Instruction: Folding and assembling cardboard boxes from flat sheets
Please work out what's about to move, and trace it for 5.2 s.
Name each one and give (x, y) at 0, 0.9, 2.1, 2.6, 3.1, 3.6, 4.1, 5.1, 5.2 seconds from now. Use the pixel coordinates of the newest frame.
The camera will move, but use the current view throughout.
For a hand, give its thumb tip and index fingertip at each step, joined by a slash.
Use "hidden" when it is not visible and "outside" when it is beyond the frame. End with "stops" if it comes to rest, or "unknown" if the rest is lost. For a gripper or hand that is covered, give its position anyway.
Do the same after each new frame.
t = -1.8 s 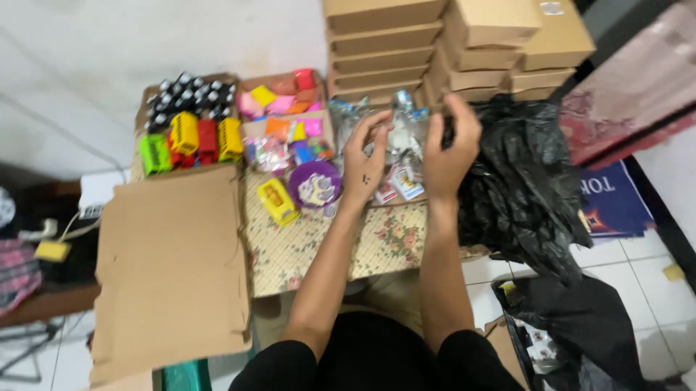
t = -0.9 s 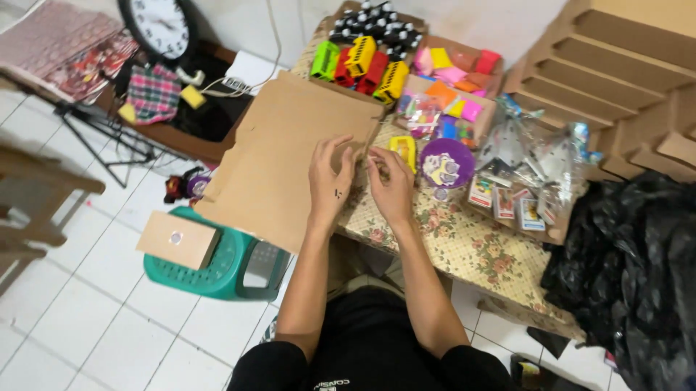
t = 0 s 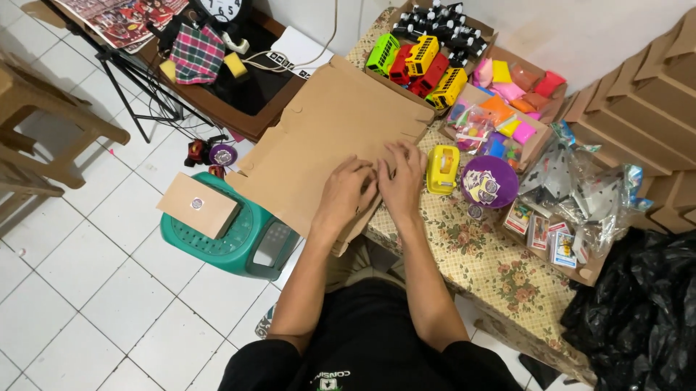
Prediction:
brown cardboard box blank: (326, 147) (336, 135) (459, 146) (527, 165) (558, 165) (571, 145) (568, 122) (541, 127) (546, 131)
left hand: (375, 185)/(374, 181) (373, 148)/(375, 148) (394, 133)/(390, 128) (483, 127)/(457, 109) (557, 78)/(583, 38) (611, 47)/(625, 35) (649, 79)/(643, 80) (609, 75)/(610, 75) (612, 70)/(615, 71)
right hand: (379, 160)/(386, 146) (399, 129)/(418, 109) (531, 160)/(547, 151) (591, 190)/(626, 183) (661, 172)/outside (681, 98)/outside (694, 78)/(679, 108) (626, 85)/(634, 86) (641, 81)/(642, 87)

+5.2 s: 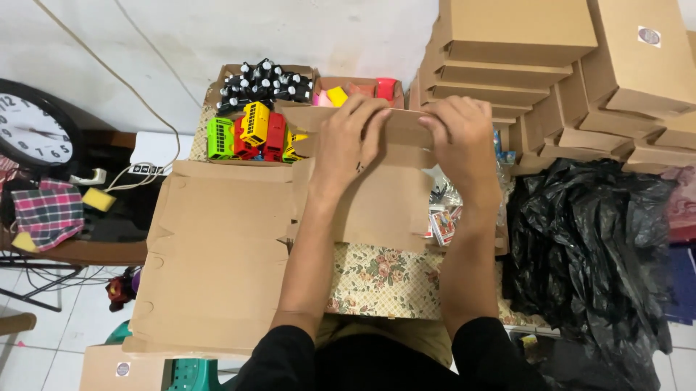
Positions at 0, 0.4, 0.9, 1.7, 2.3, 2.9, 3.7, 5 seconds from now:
brown cardboard box blank: (375, 177) (375, 187) (385, 193) (374, 184) (380, 141) (382, 149) (372, 143) (391, 143)
left hand: (387, 114)/(392, 111) (404, 126)/(408, 123) (393, 126)/(394, 129) (383, 122)/(383, 120) (350, 99)/(325, 68) (352, 104)/(319, 59) (343, 126)/(339, 72) (391, 112)/(383, 117)
right hand: (414, 113)/(419, 116) (413, 123)/(415, 125) (408, 126)/(408, 120) (410, 130)/(411, 125) (461, 127)/(460, 118) (438, 131)/(444, 120) (390, 153)/(396, 123) (429, 101)/(412, 91)

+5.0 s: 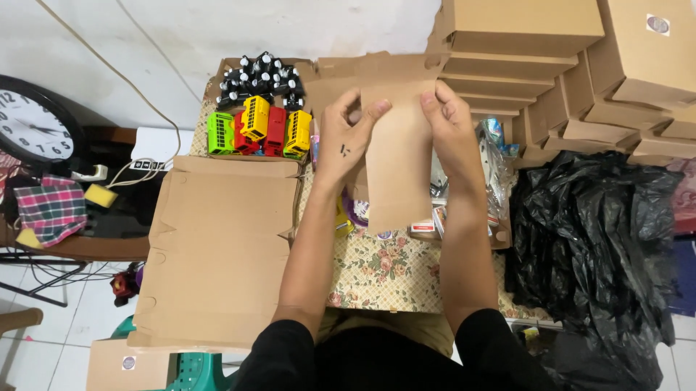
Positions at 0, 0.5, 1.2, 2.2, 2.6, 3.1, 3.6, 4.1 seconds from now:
brown cardboard box blank: (391, 136) (386, 127) (391, 125) (383, 87) (451, 59) (422, 58) (412, 62) (411, 84)
left hand: (391, 104)/(383, 109) (385, 97)/(379, 94) (378, 92)/(367, 54) (378, 95)/(357, 64) (380, 90)/(319, 55) (362, 94)/(336, 60) (353, 99)/(335, 67) (262, 82)/(311, 50)
right hand: (430, 92)/(412, 83) (421, 95)/(406, 77) (416, 102)/(420, 67) (405, 113)/(402, 101) (449, 93)/(453, 77) (416, 101)/(413, 84) (440, 95)/(427, 80) (462, 89)/(459, 81)

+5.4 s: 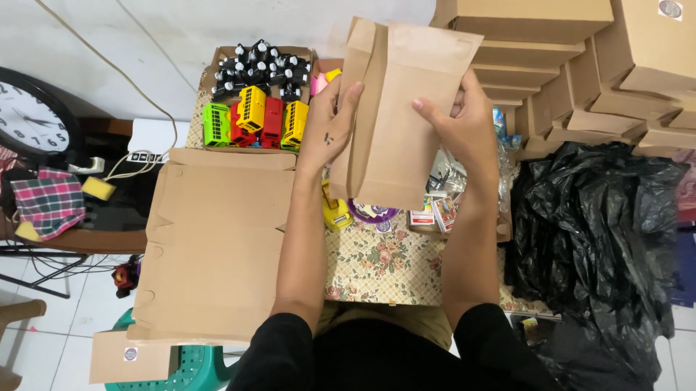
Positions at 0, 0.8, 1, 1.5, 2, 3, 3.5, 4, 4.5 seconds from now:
brown cardboard box blank: (397, 114) (381, 136) (381, 152) (393, 167) (393, 160) (390, 117) (401, 77) (381, 77) (369, 79)
left hand: (360, 87)/(360, 100) (371, 97)/(370, 85) (382, 112)/(388, 93) (397, 121)/(390, 130) (394, 116)/(383, 125) (283, 75)/(257, 56) (270, 70)/(301, 52) (321, 79)/(271, 42) (346, 81)/(358, 61)
right hand: (420, 107)/(439, 67) (422, 113)/(440, 70) (419, 115)/(441, 67) (416, 106)/(421, 113) (410, 107)/(414, 117) (469, 92)/(468, 82) (511, 74)/(511, 68) (452, 102)/(467, 98) (387, 126)/(381, 88)

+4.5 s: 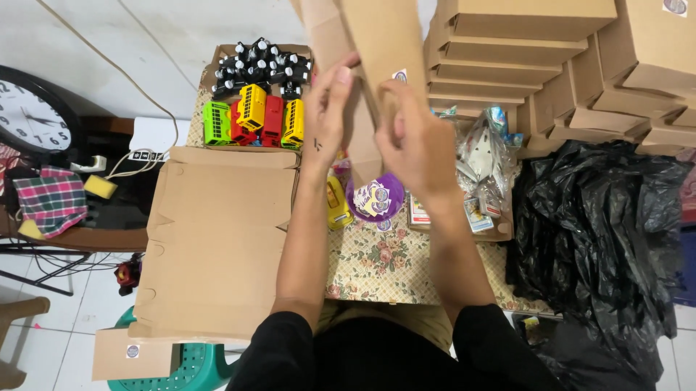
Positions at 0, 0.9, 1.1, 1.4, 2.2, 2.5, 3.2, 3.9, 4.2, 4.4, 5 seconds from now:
brown cardboard box blank: (370, 76) (399, 112) (401, 116) (401, 98) (459, 38) (435, 37) (424, 40) (396, 126) (414, 136) (432, 130) (433, 140)
left hand: (347, 78)/(358, 58) (382, 98)/(339, 34) (386, 111)/(354, 40) (377, 103)/(367, 73) (405, 99)/(401, 96) (378, 81)/(379, 78) (351, 74)/(358, 72) (355, 76)/(331, 49) (372, 90)/(372, 56) (424, 132)/(399, 52) (383, 121)/(362, 40)
right hand: (388, 123)/(382, 85) (436, 98)/(429, 86) (455, 79)/(443, 89) (440, 85)/(436, 76) (459, 75)/(446, 74) (412, 79)/(412, 68) (503, 66)/(489, 43) (428, 107)/(482, 34) (456, 92)/(483, 42) (476, 84)/(506, 46) (514, 105)/(526, 62)

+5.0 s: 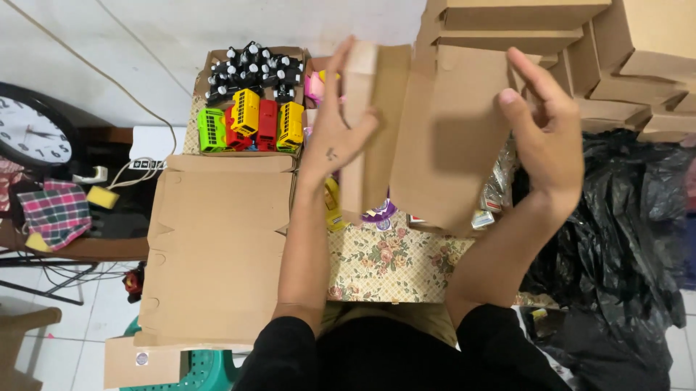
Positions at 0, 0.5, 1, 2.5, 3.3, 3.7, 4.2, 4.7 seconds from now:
brown cardboard box blank: (424, 136) (421, 147) (419, 152) (413, 152) (402, 153) (399, 152) (397, 151) (391, 156)
left hand: (374, 118)/(348, 37) (359, 95)/(357, 68) (348, 97)/(356, 88) (350, 88)/(352, 90) (360, 93)/(357, 96) (371, 91)/(371, 87) (362, 90)/(367, 90) (371, 100)/(375, 99)
right hand: (504, 96)/(514, 53) (533, 72)/(552, 35) (373, 97)/(364, 72) (375, 95)/(368, 88) (369, 97)/(373, 96) (372, 100)/(383, 97) (381, 94)/(391, 94) (391, 101)/(396, 98)

